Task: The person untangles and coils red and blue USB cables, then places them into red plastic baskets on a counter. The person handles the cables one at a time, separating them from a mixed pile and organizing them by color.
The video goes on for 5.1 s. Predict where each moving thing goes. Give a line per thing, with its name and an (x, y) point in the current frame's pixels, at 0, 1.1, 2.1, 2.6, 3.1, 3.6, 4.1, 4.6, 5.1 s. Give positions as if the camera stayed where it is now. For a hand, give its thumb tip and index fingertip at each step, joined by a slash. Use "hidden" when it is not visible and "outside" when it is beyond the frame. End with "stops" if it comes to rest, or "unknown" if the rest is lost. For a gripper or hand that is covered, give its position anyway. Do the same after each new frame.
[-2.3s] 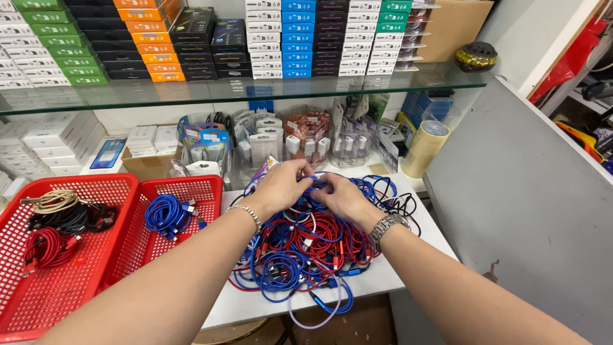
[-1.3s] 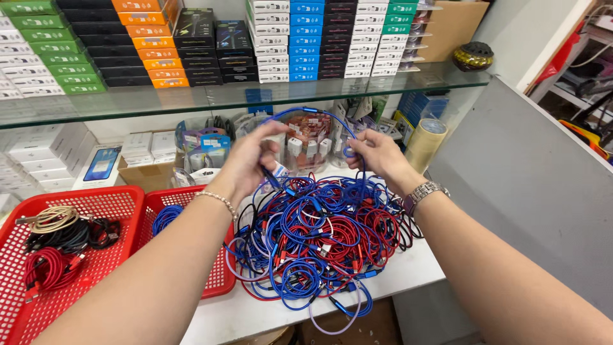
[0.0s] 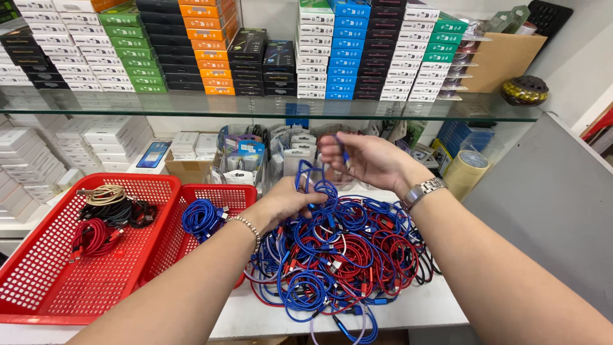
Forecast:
blue braided USB cable: (310, 178) (304, 188) (298, 170) (294, 190) (268, 165) (260, 188) (223, 180) (251, 186) (226, 191)
left hand: (325, 194)/(316, 198) (317, 187)/(310, 181) (286, 162)/(290, 160) (290, 160)/(301, 171) (242, 143)/(261, 154) (270, 180)/(277, 189) (179, 161)/(194, 163) (271, 183)/(264, 200) (216, 179)/(209, 167)
right hand: (341, 135)/(324, 143) (327, 201)/(320, 196) (364, 202)/(355, 220) (360, 236)/(358, 241) (306, 179)/(308, 189) (284, 181)/(286, 192) (299, 188)/(298, 201) (272, 200)/(265, 208) (272, 250)/(272, 263)

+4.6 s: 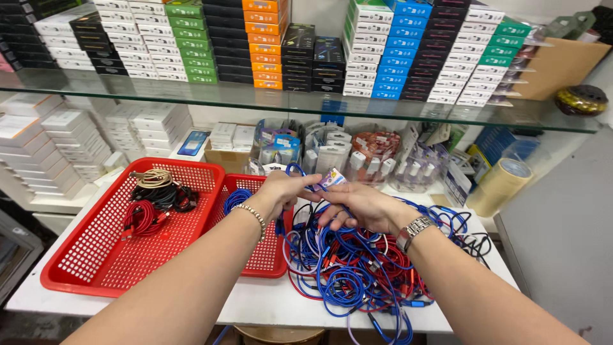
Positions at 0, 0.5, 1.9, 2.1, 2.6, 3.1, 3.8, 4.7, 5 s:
blue braided USB cable: (302, 177) (277, 181) (275, 174) (279, 169) (308, 186) (301, 172) (325, 174) (324, 188) (302, 171)
left hand: (321, 176)/(311, 193) (267, 169)/(260, 156) (245, 167)/(261, 175) (235, 167)/(252, 173) (297, 179)/(307, 198) (259, 158)/(267, 165) (312, 164)/(321, 179) (321, 184)/(340, 205) (296, 137)/(313, 139)
right hand: (323, 193)/(313, 200) (320, 241)/(318, 254) (306, 186)/(297, 198) (332, 181)/(322, 195) (339, 193)/(331, 202) (347, 191)/(336, 203) (349, 197)/(338, 184) (356, 165)/(347, 178) (314, 227)/(302, 238)

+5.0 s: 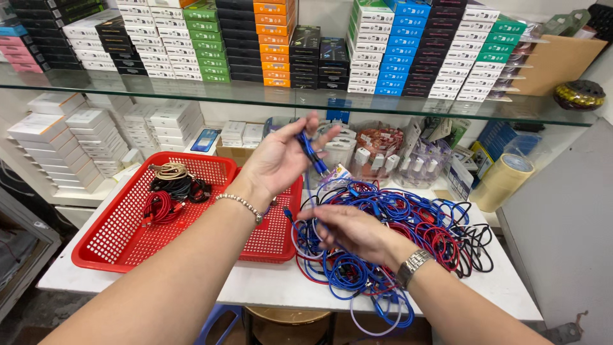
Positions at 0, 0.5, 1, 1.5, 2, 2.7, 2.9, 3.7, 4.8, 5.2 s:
blue braided USB cable: (310, 153) (321, 183) (281, 142) (263, 150) (314, 201) (265, 143) (274, 183) (256, 195) (200, 188) (213, 186)
left hand: (305, 122)/(321, 123) (325, 140)/(332, 159) (269, 103)/(287, 107) (242, 102)/(259, 104) (328, 188)/(322, 215) (264, 107)/(280, 113) (295, 159)/(293, 193) (275, 169)/(272, 196) (198, 164)/(209, 180) (210, 158)/(216, 170)
right hand: (322, 206)/(310, 216) (350, 171)/(347, 180) (326, 211)/(310, 218) (332, 209)/(320, 222) (377, 163)/(371, 174) (287, 214)/(272, 231) (335, 147)/(324, 157) (290, 168)/(284, 171) (209, 167)/(204, 165) (225, 163)/(215, 168)

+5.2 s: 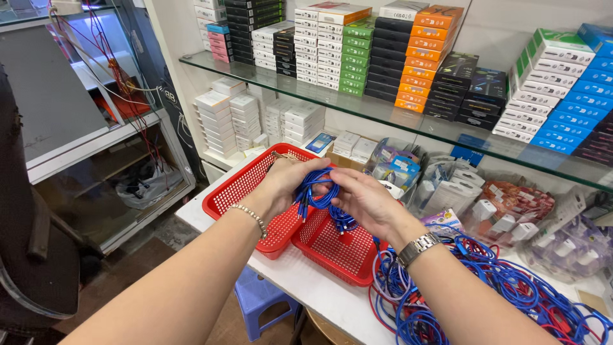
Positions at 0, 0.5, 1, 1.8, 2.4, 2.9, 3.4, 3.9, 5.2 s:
blue braided USB cable: (317, 188) (329, 189) (339, 192) (355, 201) (350, 199) (343, 204) stops
blue braided USB cable: hidden hidden hidden hidden hidden hidden (465, 253) (488, 211) (368, 186)
left hand: (325, 163)/(326, 175) (326, 183)/(322, 186) (336, 185)/(337, 187) (346, 200)/(349, 193) (339, 202)/(341, 188) (365, 205)/(365, 200) (458, 246)/(458, 241) (465, 203)/(468, 215) (386, 171)/(389, 179)
right hand: (337, 171)/(326, 173) (344, 190)/(347, 180) (348, 193)/(356, 185) (376, 202)/(369, 202) (359, 203)/(359, 203) (372, 195)/(382, 193) (481, 281)/(498, 284) (514, 218)/(500, 223) (454, 222)/(445, 229)

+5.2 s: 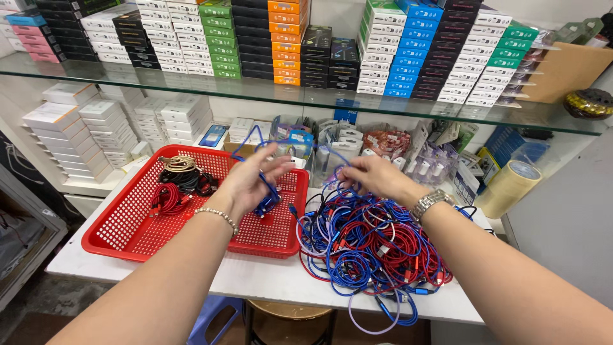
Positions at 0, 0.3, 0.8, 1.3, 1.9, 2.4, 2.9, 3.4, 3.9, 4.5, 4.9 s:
blue braided USB cable: (266, 163) (285, 173) (290, 159) (306, 166) (302, 166) (280, 181) (258, 186) (276, 165) (277, 176) (249, 167) (259, 158)
left hand: (277, 144)/(283, 151) (314, 162)/(321, 164) (284, 148)/(291, 150) (299, 158)/(317, 174) (294, 166)/(302, 173) (282, 172)/(288, 180) (260, 173)/(260, 183) (265, 159)/(275, 172) (272, 162)/(275, 177) (221, 160)/(227, 163) (255, 149)/(258, 150)
right hand: (343, 171)/(339, 180) (316, 141)/(305, 150) (322, 178)/(312, 184) (346, 166)/(342, 169) (316, 168)/(317, 171) (286, 165)/(293, 162) (265, 192)/(265, 199) (316, 141)/(310, 160) (297, 187)/(287, 198) (365, 156)/(363, 161) (343, 179)/(352, 169)

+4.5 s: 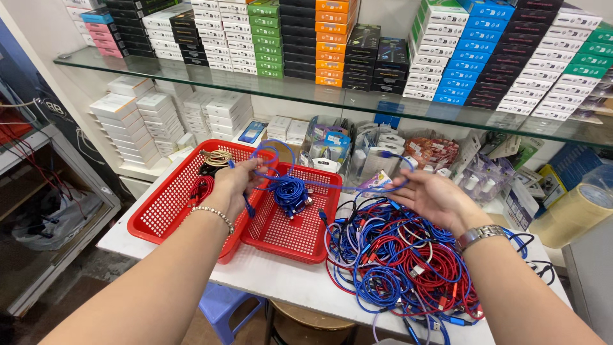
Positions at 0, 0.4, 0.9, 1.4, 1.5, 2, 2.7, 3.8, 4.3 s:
blue braided USB cable: (283, 171) (293, 163) (310, 168) (274, 161) (271, 169) (305, 177) (300, 166) (274, 117) (252, 133)
left hand: (256, 161)/(262, 164) (291, 153)/(294, 155) (310, 160)/(311, 170) (227, 154)/(230, 152) (240, 150)/(243, 152) (313, 157)/(318, 154) (206, 148)/(223, 160) (245, 77)/(258, 69) (264, 140)/(266, 138)
right hand: (407, 170)/(404, 176) (380, 192)/(390, 182) (327, 165)/(312, 173) (435, 168)/(437, 181) (430, 198)/(425, 209) (307, 182)/(300, 187) (413, 175)/(403, 184) (320, 180)/(312, 190) (304, 180)/(296, 195)

